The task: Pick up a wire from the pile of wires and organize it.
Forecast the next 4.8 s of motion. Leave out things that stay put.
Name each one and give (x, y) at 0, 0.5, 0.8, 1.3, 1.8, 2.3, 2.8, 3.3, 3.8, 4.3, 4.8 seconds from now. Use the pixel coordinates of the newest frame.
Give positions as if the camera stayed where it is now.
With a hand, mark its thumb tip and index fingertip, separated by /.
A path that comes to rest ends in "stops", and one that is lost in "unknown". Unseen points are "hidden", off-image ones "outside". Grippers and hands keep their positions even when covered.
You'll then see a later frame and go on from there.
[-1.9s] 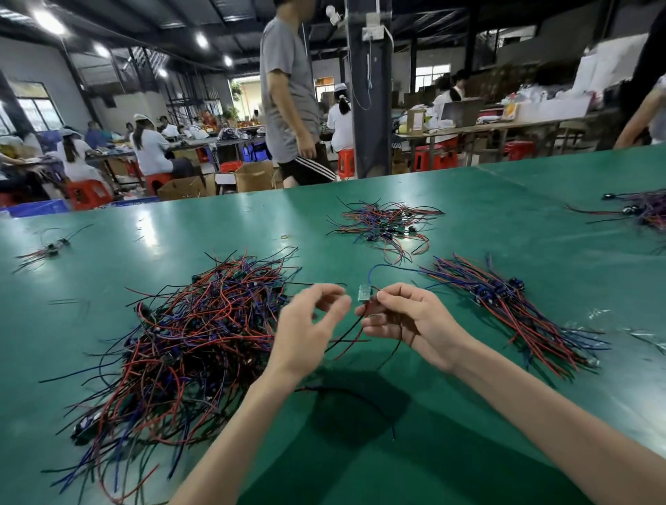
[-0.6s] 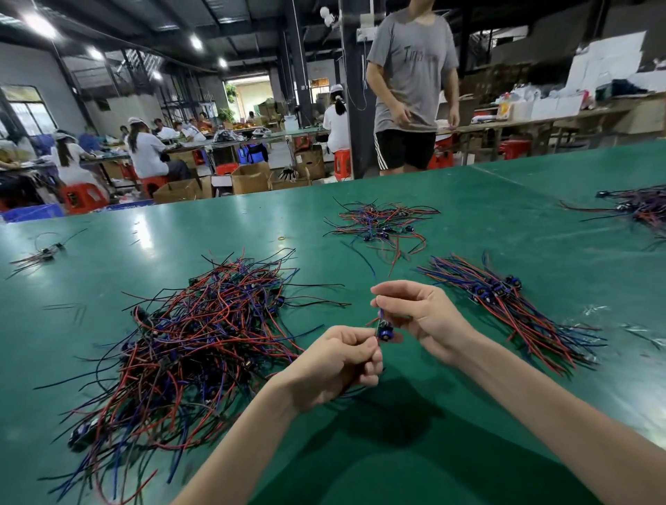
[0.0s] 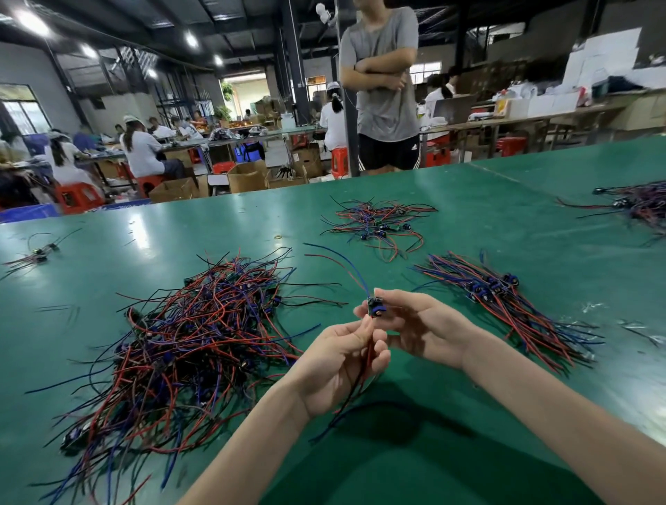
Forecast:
small circuit module with red, blue and black wires: (376, 308) (380, 296) (371, 308) (361, 324) (366, 324) (369, 326) (367, 327) (367, 325) (362, 327) (360, 335) (368, 326)
left hand: (375, 321)/(386, 328) (376, 316)/(403, 336) (348, 295)/(366, 305) (353, 307)/(351, 310) (358, 311)/(362, 311) (359, 313)/(364, 316) (361, 319)/(362, 326) (354, 311)/(365, 320) (331, 298)/(344, 309) (320, 304)/(334, 302) (311, 291)/(317, 296)
right hand: (373, 294)/(358, 313) (379, 287)/(370, 292) (368, 303)/(356, 307) (355, 315)/(351, 323) (362, 315)/(361, 323) (365, 322)/(364, 338) (365, 328)/(367, 341) (363, 324)/(370, 340) (360, 329)/(364, 344) (360, 338)/(365, 353) (368, 328)/(372, 343)

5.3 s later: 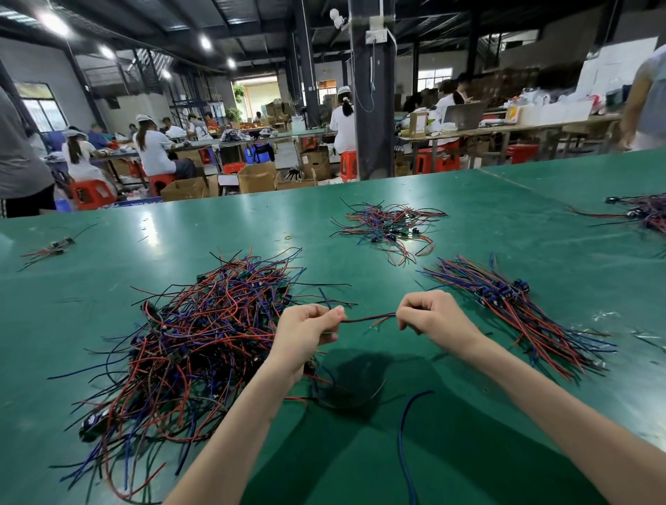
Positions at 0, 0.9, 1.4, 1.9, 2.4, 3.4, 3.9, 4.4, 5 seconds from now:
small circuit module with red, blue and black wires: (395, 315) (393, 322) (390, 326) (383, 330) (378, 322) (381, 323) (383, 321) (381, 322) (379, 327)
left hand: (341, 308)/(345, 320) (327, 294)/(328, 313) (316, 286)/(323, 301) (303, 280)/(320, 292) (300, 281)/(300, 285) (297, 277)/(303, 292) (296, 280)/(308, 287) (309, 285)/(320, 290) (318, 292)/(322, 286)
right hand: (398, 316)/(401, 330) (396, 325)/(398, 339) (393, 328)/(397, 343) (385, 333)/(388, 348) (377, 323)/(384, 339) (382, 326)/(385, 341) (384, 325)/(389, 341) (382, 326)/(386, 340) (380, 329)/(383, 344)

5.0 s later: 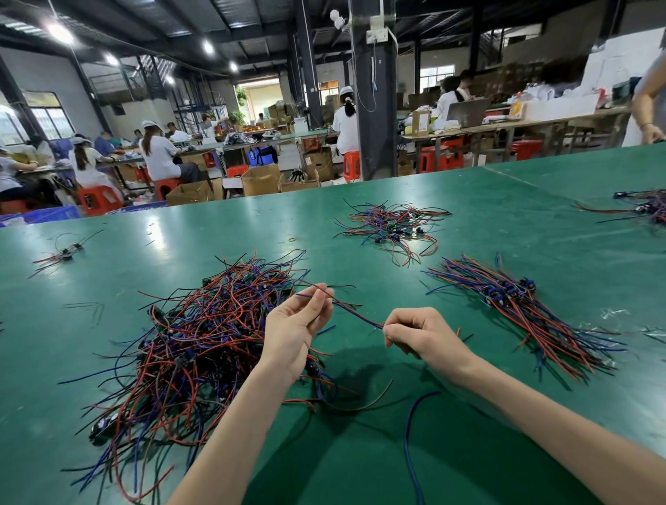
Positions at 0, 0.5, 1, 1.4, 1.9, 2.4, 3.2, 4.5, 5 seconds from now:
small circuit module with red, blue and black wires: (384, 329) (400, 302) (399, 300) (392, 305) (393, 309) (394, 309) (408, 298) (405, 306) (418, 295)
left hand: (322, 295)/(326, 289) (346, 312)/(347, 292) (393, 328)/(405, 325) (393, 327)/(401, 328) (393, 329)/(401, 341) (398, 335)/(403, 346) (403, 344)/(404, 358) (408, 364)/(404, 371) (411, 357)/(408, 365)
right hand: (385, 331)/(388, 346) (394, 291)/(387, 299) (394, 296)/(387, 294) (388, 313)/(374, 304) (386, 322)/(382, 309) (386, 323)/(383, 308) (396, 313)/(397, 298) (398, 317)/(395, 304) (406, 309)/(406, 294)

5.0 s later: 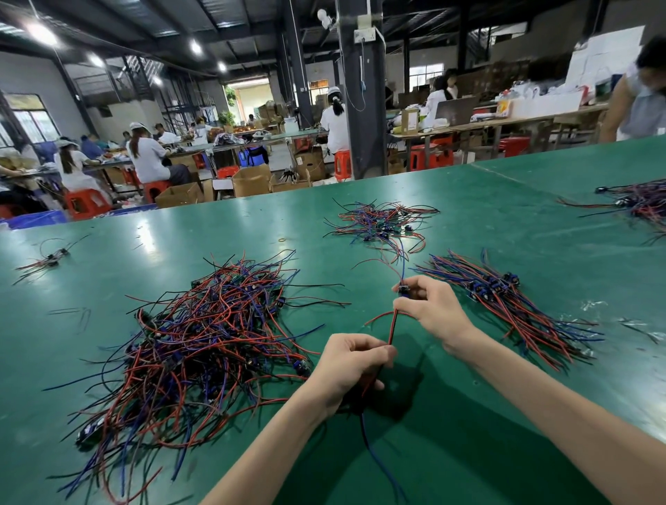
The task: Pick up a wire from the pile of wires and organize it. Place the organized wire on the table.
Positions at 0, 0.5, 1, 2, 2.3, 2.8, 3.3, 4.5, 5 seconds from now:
small circuit module with red, blue and black wires: (403, 292) (408, 289) (412, 288) (424, 269) (424, 268) (429, 262) (497, 270) (496, 285) hidden
small circuit module with red, blue and black wires: (300, 367) (300, 367) (300, 367) (300, 367) (300, 367) (300, 367) (300, 367) (300, 367) (323, 357)
loose blue wire: (368, 448) (368, 448) (368, 448) (368, 448) (368, 448) (368, 448) (368, 448) (387, 400) (397, 355)
left hand: (396, 352)/(393, 361) (400, 353)/(401, 359) (399, 354)/(401, 362) (385, 354)/(383, 367) (384, 359)/(378, 370) (387, 350)/(380, 379) (392, 347)/(390, 376) (304, 300)/(325, 306) (311, 352)/(339, 339)
right hand: (392, 306)/(391, 291) (399, 301)/(396, 288) (404, 298)/(401, 285) (412, 281)/(412, 266) (412, 278)/(414, 264) (418, 271)/(417, 257) (509, 275)/(508, 252) (371, 372)/(368, 365) (395, 333)/(397, 332)

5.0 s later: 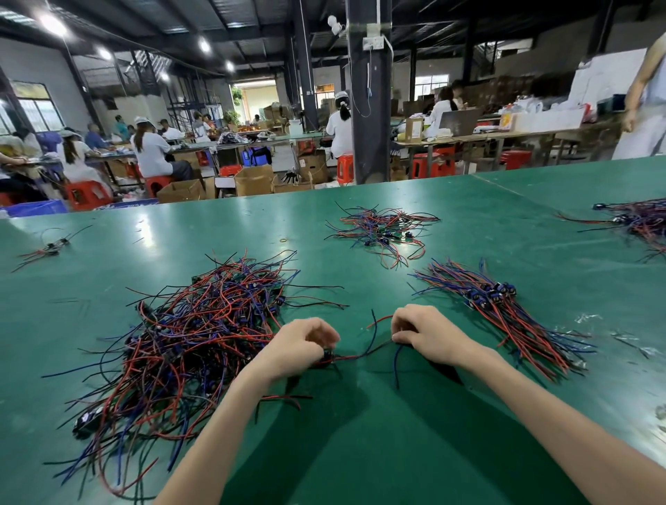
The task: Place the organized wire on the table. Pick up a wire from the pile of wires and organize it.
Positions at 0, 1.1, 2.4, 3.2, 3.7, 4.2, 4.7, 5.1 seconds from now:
small circuit module with red, blue and black wires: (323, 356) (295, 293) (380, 320) (378, 355) (371, 347) (378, 347) (383, 345) (388, 347)
loose blue wire: (396, 356) (385, 313) hidden hidden hidden hidden hidden hidden
left hand: (310, 351)/(338, 340) (298, 286)/(299, 288) (365, 348)/(372, 347) (375, 332)/(379, 326) (348, 316)/(353, 313) (355, 321)/(356, 319) stops
right hand: (392, 337)/(394, 336) (400, 307)/(402, 309) (378, 310)/(378, 318) (361, 341)/(357, 347) (356, 345)/(357, 343) (356, 340)/(363, 343) (366, 343)/(364, 345) (370, 342)/(371, 347)

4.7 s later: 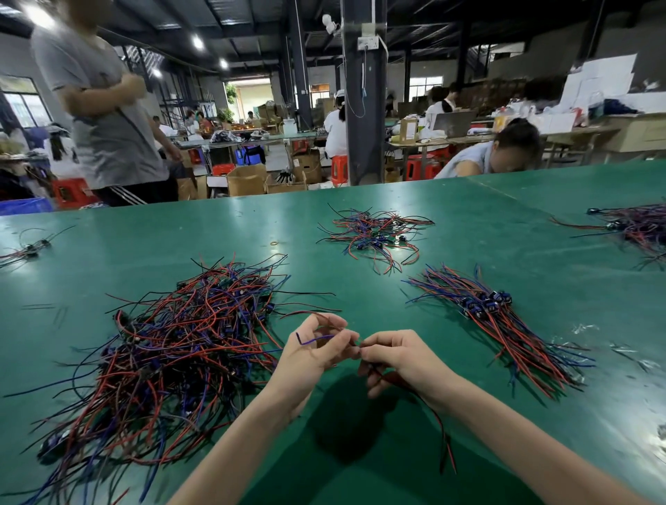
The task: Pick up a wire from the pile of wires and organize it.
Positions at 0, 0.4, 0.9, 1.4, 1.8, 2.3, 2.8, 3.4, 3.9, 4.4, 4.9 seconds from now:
small circuit module with red, blue and black wires: (375, 364) (378, 365) (375, 371) (373, 362) (375, 356) (404, 345) (380, 350) (375, 359) stops
left hand: (348, 335)/(345, 328) (344, 336)/(346, 333) (344, 333)/(347, 334) (329, 322)/(340, 320) (299, 309)/(312, 308) (250, 295)/(276, 304) (351, 325)/(359, 334) (331, 326)/(330, 323) (344, 340)/(345, 335) (304, 310)/(308, 310) (289, 300)/(300, 304)
right hand: (357, 356)/(355, 359) (362, 356)/(362, 362) (356, 358)/(360, 368) (363, 355)/(366, 364) (366, 351)/(370, 359) (394, 335)/(397, 343) (370, 341)/(374, 352) (363, 350)/(368, 361) stops

